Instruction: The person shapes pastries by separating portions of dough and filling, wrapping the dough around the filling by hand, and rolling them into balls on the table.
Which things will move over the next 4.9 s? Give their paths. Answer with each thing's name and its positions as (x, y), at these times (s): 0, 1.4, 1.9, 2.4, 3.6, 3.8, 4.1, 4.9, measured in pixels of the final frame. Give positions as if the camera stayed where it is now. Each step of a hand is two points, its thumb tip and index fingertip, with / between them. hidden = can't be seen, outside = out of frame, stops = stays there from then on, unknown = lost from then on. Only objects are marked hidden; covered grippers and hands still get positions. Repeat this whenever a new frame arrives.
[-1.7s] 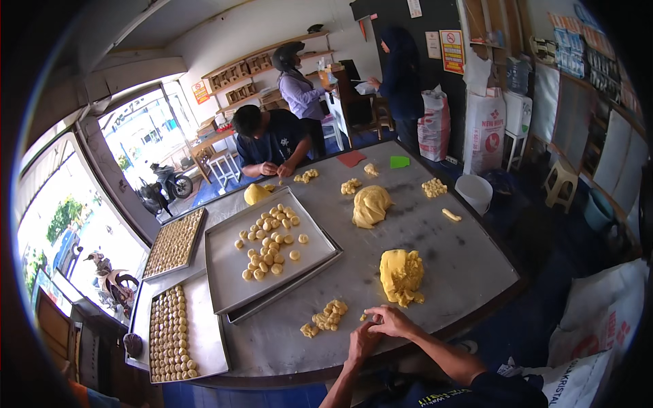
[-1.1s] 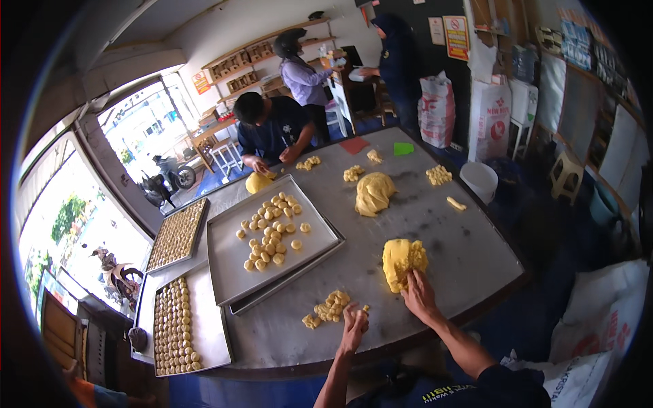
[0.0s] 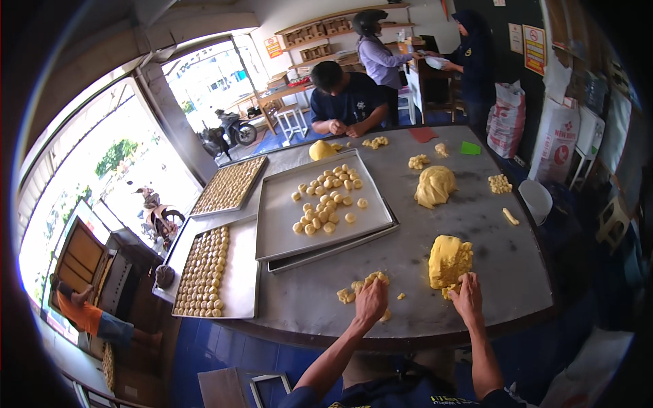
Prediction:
pastry dough piece: hidden (344, 297) (349, 292) hidden hidden hidden (374, 323) (371, 310)
yellow filling portion: hidden hidden hidden hidden (463, 297) (460, 293) (444, 298) (397, 310)
left hand: (387, 288)/(384, 287) (342, 296)/(340, 292) (349, 288)/(349, 285) (354, 310)/(355, 299) (381, 306)/(377, 293) (382, 320)/(379, 310) (371, 314)/(368, 312) (371, 308)/(369, 306)
right hand: (452, 290)/(461, 276) (451, 297)/(453, 284) (465, 289)/(464, 275) (464, 294)/(460, 284) (466, 298)/(467, 288) (463, 292)/(460, 286) (472, 309)/(472, 293) (406, 318)/(395, 307)

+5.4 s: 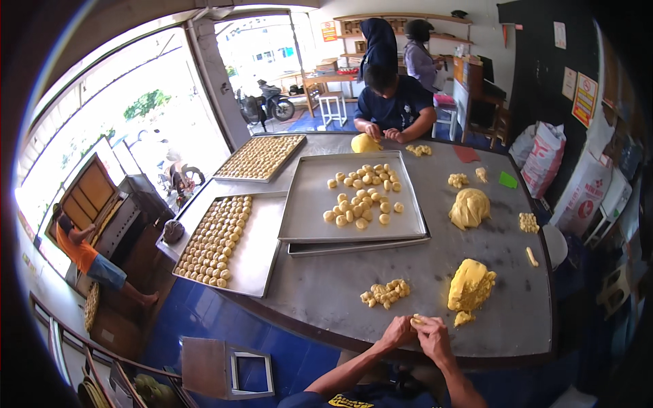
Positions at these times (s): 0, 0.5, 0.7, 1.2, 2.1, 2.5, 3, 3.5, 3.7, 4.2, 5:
pastry dough piece: (414, 322) (414, 325) (420, 328) (410, 321) (403, 330) (398, 245) hidden hidden hidden hidden hidden
pastry dough piece: hidden hidden hidden hidden hidden hidden (366, 297) (374, 288) (379, 294) (390, 308) (407, 328)
left hand: (416, 327)/(415, 319) (420, 326)/(417, 319) (421, 331)/(420, 324) (411, 317)/(409, 318) (416, 302)/(413, 297) (377, 286)/(374, 269) (364, 292)/(365, 290) (379, 285)/(375, 281) (378, 296)/(378, 292) (403, 316)/(406, 306) (429, 306)/(427, 291)
right hand: (417, 328)/(414, 319) (416, 322)/(420, 306) (419, 324)/(421, 306) (466, 320)/(474, 309) (464, 318)/(472, 309) (468, 322)/(474, 312) (474, 328)/(480, 315) (471, 320)/(470, 312) (476, 321)/(480, 305) (473, 323)/(474, 316) (471, 326)/(472, 315)

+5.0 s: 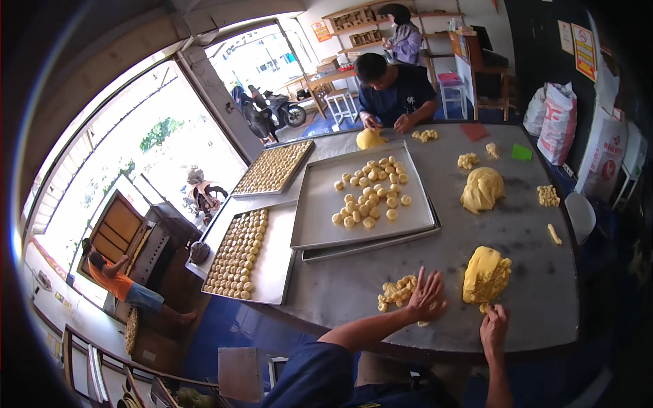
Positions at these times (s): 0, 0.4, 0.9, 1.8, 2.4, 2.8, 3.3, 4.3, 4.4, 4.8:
yellow filling portion: (487, 309) (496, 314) (502, 305) (424, 320) hidden hidden hidden hidden hidden hidden
left hand: (444, 298)/(440, 282) (436, 298)/(437, 289) (421, 320)/(419, 311) (432, 324)/(428, 318) (436, 326)/(433, 322) (426, 311)/(429, 317) (425, 310)/(431, 310) (423, 303)/(427, 295) (414, 327)/(422, 316) (380, 298)/(378, 288)
right hand: (490, 314)/(490, 303) (499, 321)/(507, 304) (506, 313)/(506, 299) (430, 327)/(428, 318) (434, 319)/(435, 303) (487, 283)/(506, 262) (478, 319)/(487, 303) (484, 309)/(490, 294) (484, 315)/(492, 297) (487, 311)/(490, 295)

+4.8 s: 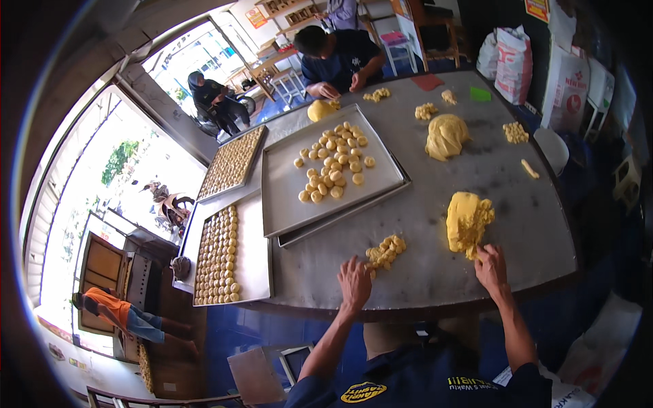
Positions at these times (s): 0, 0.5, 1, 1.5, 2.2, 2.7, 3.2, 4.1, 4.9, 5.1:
pastry dough piece: hidden hidden hidden (403, 286) (411, 281) (437, 270) (423, 276) (416, 272) (408, 278) (408, 278)
yellow filling portion: hidden (477, 256) (488, 250) (484, 253) (461, 261) (440, 268) hidden hidden hidden hidden
left hand: (367, 267)/(362, 258) (370, 249)/(370, 245) (423, 261)/(414, 250) (425, 258)/(420, 242) (407, 280)/(403, 272) (431, 265)/(437, 263) (428, 279)/(423, 273) (418, 266)/(425, 269) (411, 241)/(410, 245) (409, 244)/(407, 241)
right hand: (479, 258)/(479, 241) (484, 264)/(486, 244) (494, 251)/(495, 232) (490, 258)/(489, 247) (489, 282)/(488, 264) (442, 273)/(442, 261) (424, 282)/(422, 276) (481, 242)/(489, 226) (476, 242)/(484, 236) (472, 257)/(483, 238)

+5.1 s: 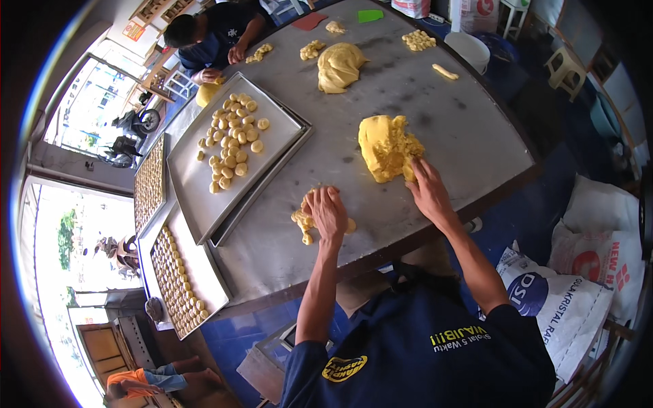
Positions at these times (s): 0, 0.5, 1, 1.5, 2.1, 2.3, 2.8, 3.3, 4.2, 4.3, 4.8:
pastry dough piece: (349, 225) (233, 197) (225, 195) stops
pastry dough piece: hidden hidden hidden hidden hidden hidden (351, 228) (343, 226) (360, 217) (362, 216) (361, 226)
yellow filling portion: hidden hidden hidden (418, 172) (413, 177) (411, 177) (434, 168) (426, 171) (373, 204) (363, 213) hidden
left hand: (335, 189)/(333, 187) (288, 219)/(266, 215) (349, 227)/(344, 219) (366, 198)/(351, 189) (346, 200)/(339, 198) (352, 205)/(342, 197) (346, 227)/(342, 221) (340, 224)/(337, 221) (365, 203)/(368, 202) (371, 214)/(367, 211) (377, 220)/(366, 213)
right hand: (410, 180)/(414, 157) (414, 171)/(419, 158) (421, 167)/(424, 145) (420, 177)/(417, 155) (419, 177)/(417, 160) (418, 183)/(416, 163) (440, 168)/(432, 155) (426, 173)/(422, 165) (378, 211)/(372, 201) (367, 225)/(358, 217) (362, 223)/(355, 205)

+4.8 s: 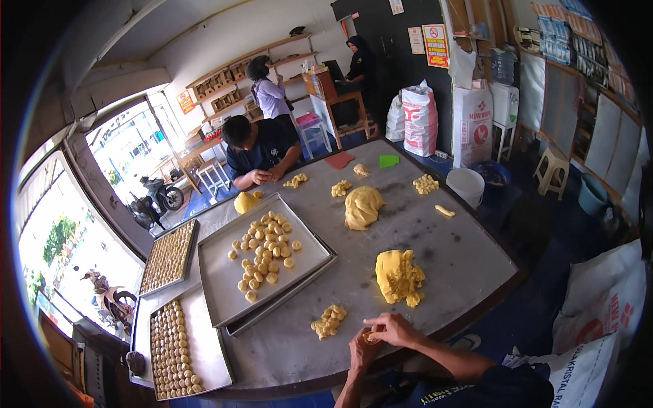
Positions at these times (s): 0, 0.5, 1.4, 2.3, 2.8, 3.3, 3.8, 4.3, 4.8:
pastry dough piece: (369, 338) (365, 339) (356, 341) (316, 301) (291, 266) stops
left hand: (382, 334)/(373, 329) (363, 326)/(373, 329) (354, 336)/(352, 330) (319, 327)/(308, 315) (326, 327)/(317, 323) (313, 328)/(315, 325) (322, 332)/(322, 325) (368, 337)/(362, 332) (364, 314)/(357, 305)
right hand: (371, 335)/(366, 321) (409, 297)/(410, 281) (417, 307)/(416, 292) (421, 302)/(424, 283) (422, 300)/(420, 289) (426, 299)/(421, 287) (424, 301)/(417, 295) (425, 299)/(423, 288) (436, 302)/(432, 285)

